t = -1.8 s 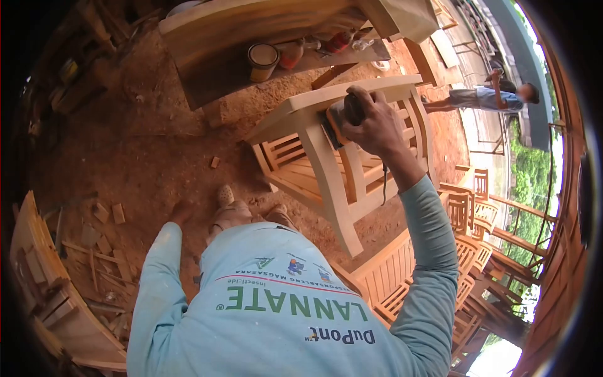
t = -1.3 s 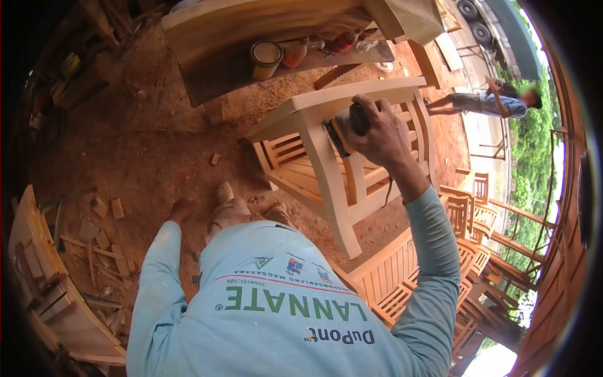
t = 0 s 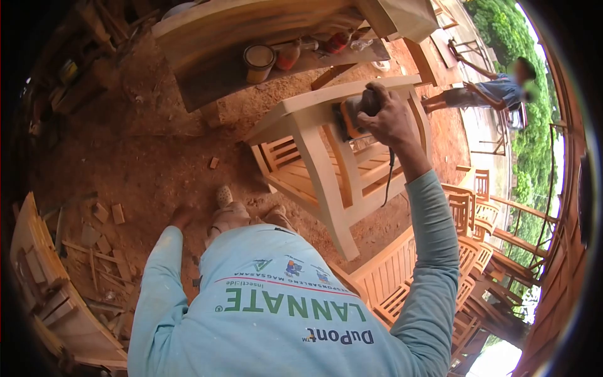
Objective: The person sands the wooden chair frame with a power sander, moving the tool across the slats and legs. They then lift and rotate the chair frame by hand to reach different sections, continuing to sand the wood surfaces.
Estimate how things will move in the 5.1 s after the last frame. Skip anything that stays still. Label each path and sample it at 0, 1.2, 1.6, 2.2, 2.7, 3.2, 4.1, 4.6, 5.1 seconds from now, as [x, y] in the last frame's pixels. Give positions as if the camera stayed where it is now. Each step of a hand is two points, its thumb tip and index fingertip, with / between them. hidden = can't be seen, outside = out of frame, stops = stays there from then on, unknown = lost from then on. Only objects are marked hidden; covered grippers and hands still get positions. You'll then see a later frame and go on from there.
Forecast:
orange and grey power sander: [356, 114] [345, 130] [346, 128] [343, 118] [341, 121] [343, 113] [357, 123] [365, 125] [370, 117]
left hand: [198, 207]/[194, 209] [199, 203]/[195, 203] [202, 207]/[196, 208] [201, 207]/[196, 209] [202, 208]/[196, 210] [204, 205]/[198, 206] [195, 212]/[190, 212] [201, 201]/[197, 201] [226, 153]/[223, 145]
right hand: [362, 115]/[369, 84] [354, 129]/[355, 95] [355, 127]/[356, 93] [354, 121]/[355, 86] [350, 122]/[351, 88] [350, 116]/[354, 82] [367, 125]/[369, 91] [375, 125]/[378, 95] [378, 118]/[384, 90]

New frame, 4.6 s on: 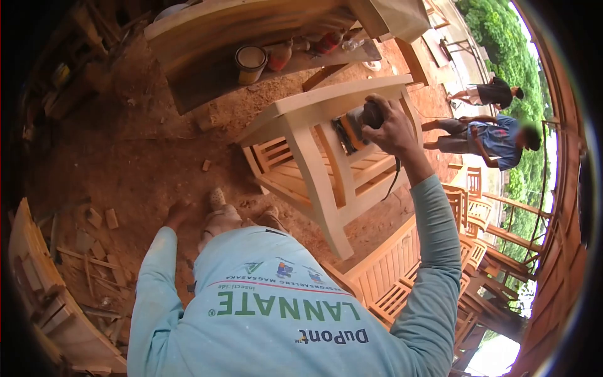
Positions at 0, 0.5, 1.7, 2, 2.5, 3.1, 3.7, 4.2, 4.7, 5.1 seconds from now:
orange and grey power sander: [357, 125] [362, 118] [383, 102] [395, 98] [400, 104] [403, 108] [403, 105] [402, 105] [390, 111] [383, 114]
slatted wooden chair frame: [332, 160] [332, 160] [343, 155] stops
left hand: [194, 204]/[190, 204] [219, 155]/[216, 147] [322, 82]/[301, 82] [324, 83]/[298, 82] stops
right hand: [367, 126]/[371, 96] [370, 119]/[376, 91] [386, 104]/[393, 79] [401, 99]/[405, 76] [408, 104]/[410, 82] [410, 106]/[413, 83] [409, 103]/[413, 81] [408, 103]/[411, 81] [398, 111]/[399, 86] [391, 113]/[393, 86]

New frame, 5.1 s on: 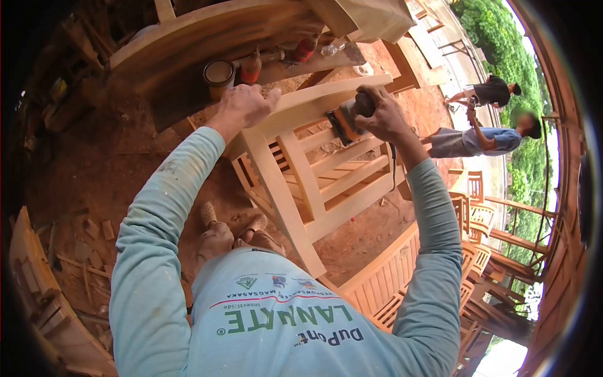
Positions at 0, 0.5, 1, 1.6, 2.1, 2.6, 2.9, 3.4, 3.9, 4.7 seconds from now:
orange and grey power sander: [351, 118] [341, 123] [331, 130] [331, 139] [321, 146] [323, 146] [339, 137] [370, 125] [346, 133] [359, 135]
slatted wooden chair frame: [314, 164] [314, 165] [313, 168] [311, 170] [311, 173] [311, 172] [310, 172] [313, 167] [312, 166] [326, 158]
right hand: [360, 116]/[361, 86] [348, 124]/[350, 91] [338, 133]/[342, 99] [338, 143]/[344, 109] [328, 149]/[332, 114] [330, 150]/[333, 114] [347, 140]/[352, 107] [379, 127]/[383, 100] [356, 136]/[359, 103] [366, 139]/[379, 116]

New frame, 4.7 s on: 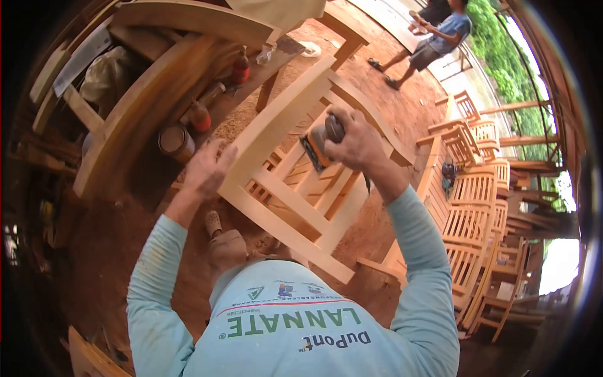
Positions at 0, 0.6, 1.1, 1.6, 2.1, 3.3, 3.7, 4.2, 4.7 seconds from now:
orange and grey power sander: [322, 141] [307, 155] [304, 138] [342, 106] [346, 100] [327, 183] [331, 181] [321, 172] [323, 176]
slatted wooden chair frame: [306, 170] [299, 150] [299, 150] [299, 150] [299, 150] [299, 150] [305, 161] [306, 166] [306, 167]
left hand: [232, 148]/[224, 146] [272, 185]/[277, 147] [300, 185]/[302, 125] [338, 130]/[337, 94] [338, 120]/[343, 88] [296, 234]/[332, 184] [278, 104]/[278, 84] [279, 116]/[274, 102] [278, 117]/[273, 104]
right hand: [330, 142]/[334, 111] [309, 157]/[332, 131] [304, 144]/[327, 123] [340, 106]/[359, 97] [342, 97]/[359, 90] [335, 195]/[360, 180] [335, 188]/[362, 176] [323, 180]/[351, 164] [326, 182]/[354, 167]

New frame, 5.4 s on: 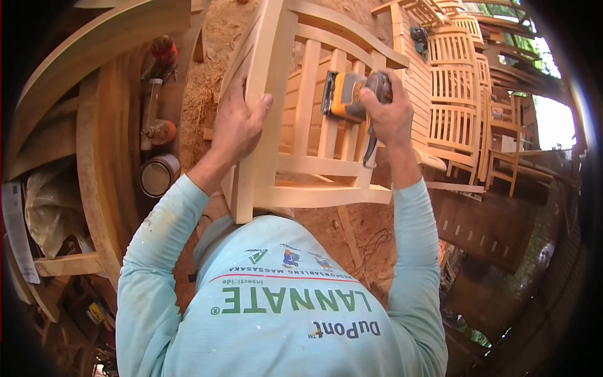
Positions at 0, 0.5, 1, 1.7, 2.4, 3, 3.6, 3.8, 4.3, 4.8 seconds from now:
orange and grey power sander: [355, 95] [352, 113] [354, 99] [357, 65] [347, 135] [359, 74] [375, 76] [373, 86] [370, 143] [370, 143]
right hand: [363, 90]/[379, 72] [359, 114]/[376, 90] [361, 95]/[377, 74] [362, 54]/[373, 36] [353, 137]/[369, 108] [365, 65]/[378, 47] [388, 69]/[396, 52] [386, 84]/[394, 66] [383, 146]/[392, 125] [381, 148]/[392, 127]

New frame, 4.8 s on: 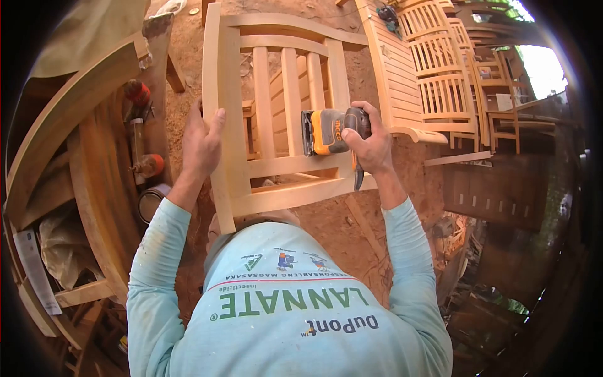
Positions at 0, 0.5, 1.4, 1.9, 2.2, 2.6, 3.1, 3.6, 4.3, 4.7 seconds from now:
orange and grey power sander: [334, 130] [331, 99] [348, 55] [344, 52] [321, 44] [276, 37] [256, 39] [261, 39] [256, 40] [257, 44]
slatted wooden chair frame: [278, 115] [279, 111] [276, 106] [274, 106] [271, 105] [259, 105] [252, 108] [246, 111] stops
right hand: [345, 132]/[354, 108] [342, 94]/[349, 74] [353, 46]/[359, 33] [348, 41]/[353, 28] [325, 32]/[332, 18] [268, 25]/[284, 2] [249, 28]/[270, 0] [251, 26]/outside [246, 28]/[267, 1] [247, 34]/[267, 5]

